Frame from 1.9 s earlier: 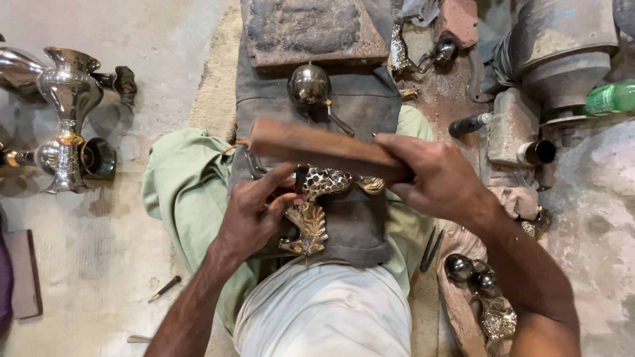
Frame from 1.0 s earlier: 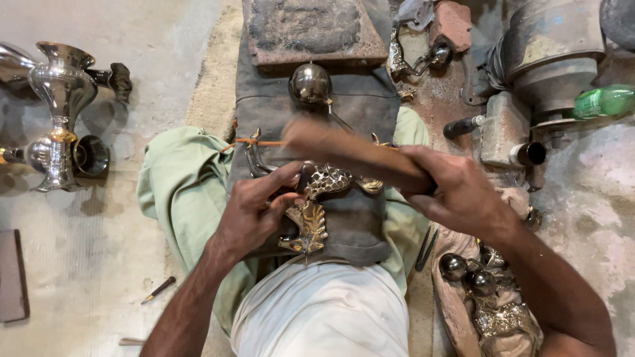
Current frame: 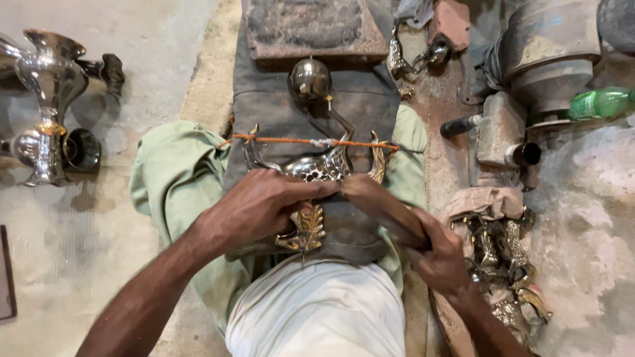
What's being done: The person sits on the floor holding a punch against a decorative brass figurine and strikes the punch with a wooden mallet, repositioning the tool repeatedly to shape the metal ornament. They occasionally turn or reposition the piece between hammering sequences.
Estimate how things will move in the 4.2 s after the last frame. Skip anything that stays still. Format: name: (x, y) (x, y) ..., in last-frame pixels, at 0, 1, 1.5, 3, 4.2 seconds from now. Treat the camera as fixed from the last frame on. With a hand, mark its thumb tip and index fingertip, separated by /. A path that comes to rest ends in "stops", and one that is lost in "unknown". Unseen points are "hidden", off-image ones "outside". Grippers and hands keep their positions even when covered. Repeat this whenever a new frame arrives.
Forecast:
wooden mallet stick: (389, 213) (393, 209) (398, 218) (402, 193) (373, 148)
dark metal punch: (315, 187) (333, 201) (332, 198) (331, 182) (265, 197)
left hand: (300, 210)/(337, 184) (295, 213)/(341, 187) (294, 208)/(338, 184) (308, 195)/(338, 165) (289, 201)/(252, 176)
right hand: (401, 238)/(414, 212) (401, 240)/(420, 214) (400, 243)/(420, 217) (417, 228)/(436, 201) (416, 166)/(405, 130)

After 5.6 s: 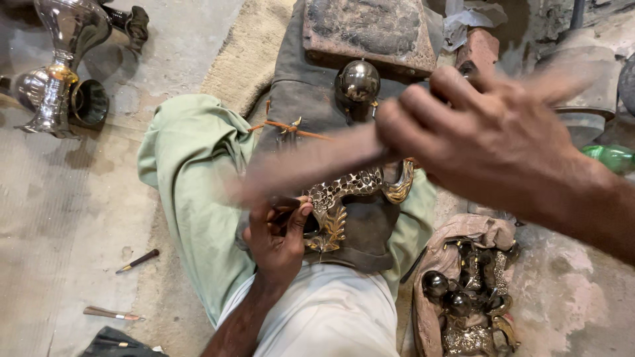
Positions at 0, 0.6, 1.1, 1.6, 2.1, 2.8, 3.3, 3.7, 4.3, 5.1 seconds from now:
wooden mallet stick: (392, 139) (383, 154) (417, 129) (413, 129) (412, 112) (395, 138) (384, 139) (371, 121) (383, 137) (372, 138)
dark metal punch: (286, 202) (287, 202) (287, 202) (284, 198) (287, 194) (286, 196) (284, 197) (288, 183) stops
left hand: (304, 206)/(287, 193) (304, 206)/(295, 194) (305, 203)/(286, 190) (302, 198)/(289, 184) (303, 199)/(284, 178) (302, 199)/(291, 183) (299, 195)/(287, 181) (303, 195)/(285, 171) (302, 194)/(293, 178) (303, 194)/(293, 180)
right hand: (414, 133)/(400, 104) (417, 143)/(406, 118) (428, 138)/(410, 103) (423, 133)/(402, 97) (404, 125)/(398, 94) (400, 137)/(403, 112) (409, 140)/(396, 109) (404, 129)/(393, 94) (410, 134)/(396, 105) (423, 143)/(409, 116)

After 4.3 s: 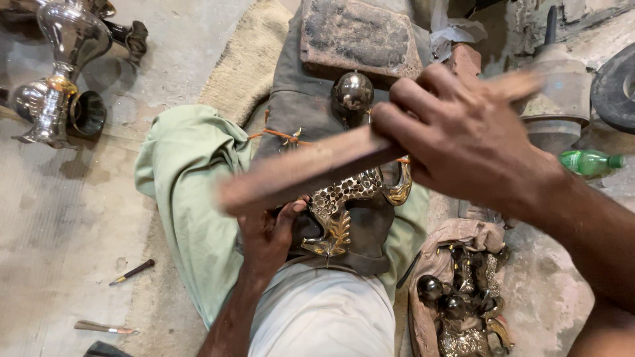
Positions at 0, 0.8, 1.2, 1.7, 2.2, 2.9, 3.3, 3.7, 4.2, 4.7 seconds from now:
wooden mallet stick: (377, 144) (366, 146) (354, 138) (359, 149) (349, 135) (341, 150) (340, 151) (357, 141) (349, 145) (337, 124)
left hand: (299, 201)/(289, 186) (299, 201)/(290, 187) (298, 200)/(287, 183) (305, 203)/(287, 190) (303, 204)/(277, 190) (302, 207)/(280, 193) (303, 207)/(283, 195) (301, 206)/(285, 196) (302, 205)/(282, 187) (301, 199)/(280, 186)
right hand: (402, 141)/(389, 114) (415, 149)/(401, 124) (407, 139)/(395, 109) (384, 151)/(382, 125) (375, 142)/(362, 123) (380, 152)/(372, 132) (384, 151)/(373, 133) (385, 146)/(367, 125) (382, 146)/(368, 129) (372, 131)/(365, 113)

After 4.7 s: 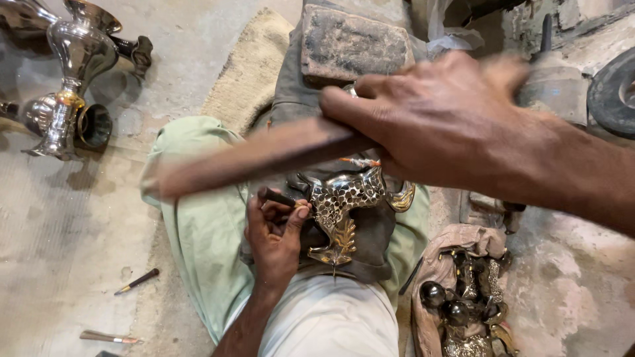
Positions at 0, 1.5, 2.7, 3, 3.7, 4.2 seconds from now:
wooden mallet stick: (337, 134) (376, 112) (316, 129) (384, 119) (316, 106) (322, 130)
left hand: (303, 206)/(282, 194) (294, 209)/(270, 189) (298, 206)/(279, 186) (296, 205)/(281, 184) (300, 199)/(283, 178) (302, 203)/(285, 184)
right hand: (372, 140)/(364, 123) (371, 132)/(353, 96) (382, 136)/(350, 107) (380, 139)/(353, 102) (392, 125)/(369, 80) (396, 138)/(374, 110)

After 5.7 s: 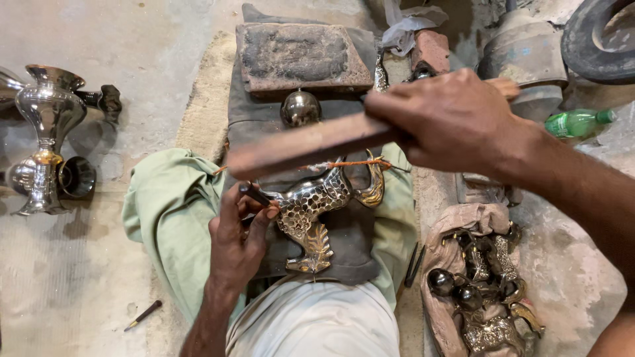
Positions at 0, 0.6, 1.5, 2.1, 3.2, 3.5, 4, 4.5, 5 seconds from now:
wooden mallet stick: (367, 129) (369, 148) (377, 151) (354, 143) (364, 152) (368, 164) (390, 140) (367, 169) (370, 171)
dark metal punch: (258, 195) (262, 203) (267, 198) (275, 184) (275, 174) (301, 180) stops
left hand: (272, 209)/(254, 185) (271, 210)/(262, 189) (271, 209)/(256, 178) (277, 204)/(270, 165) (287, 201)/(283, 166) (294, 203)/(302, 169) stops
right hand: (401, 135)/(388, 119) (397, 150)/(386, 130) (411, 159)/(394, 133) (404, 165)/(397, 138) (406, 184)/(397, 148) (395, 202)/(395, 167) (398, 189)/(399, 159) (402, 194)/(404, 165) (402, 201)/(402, 173)

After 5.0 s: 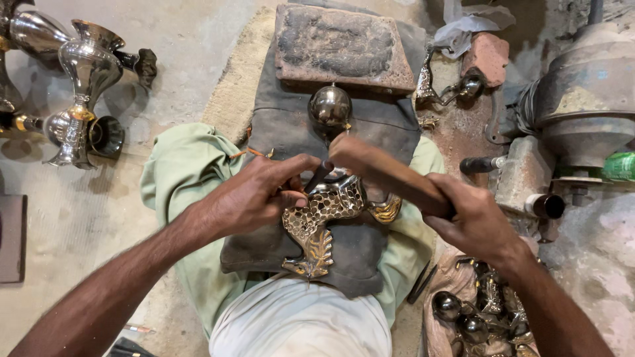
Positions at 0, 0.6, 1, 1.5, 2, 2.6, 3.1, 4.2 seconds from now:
wooden mallet stick: (394, 177) (403, 159) (450, 161) (392, 191) (459, 151) (392, 188) (386, 195) (394, 229)
dark metal punch: (317, 178) (321, 180) (322, 181) (321, 182) (324, 178) (325, 180) (323, 180) (342, 196)
left hand: (305, 199)/(323, 167) (298, 198)/(326, 168) (299, 199)/(327, 172) (303, 199)/(328, 171) (306, 197)/(328, 170) (305, 196)/(335, 170) (296, 188)/(331, 167) (309, 200)/(349, 187)
right hand: (422, 215)/(428, 185) (421, 218)/(433, 196) (421, 219)/(435, 192) (419, 228)/(428, 197) (427, 215)/(441, 187) (416, 232)/(425, 200) (406, 241)/(416, 209) (380, 266)/(399, 242)

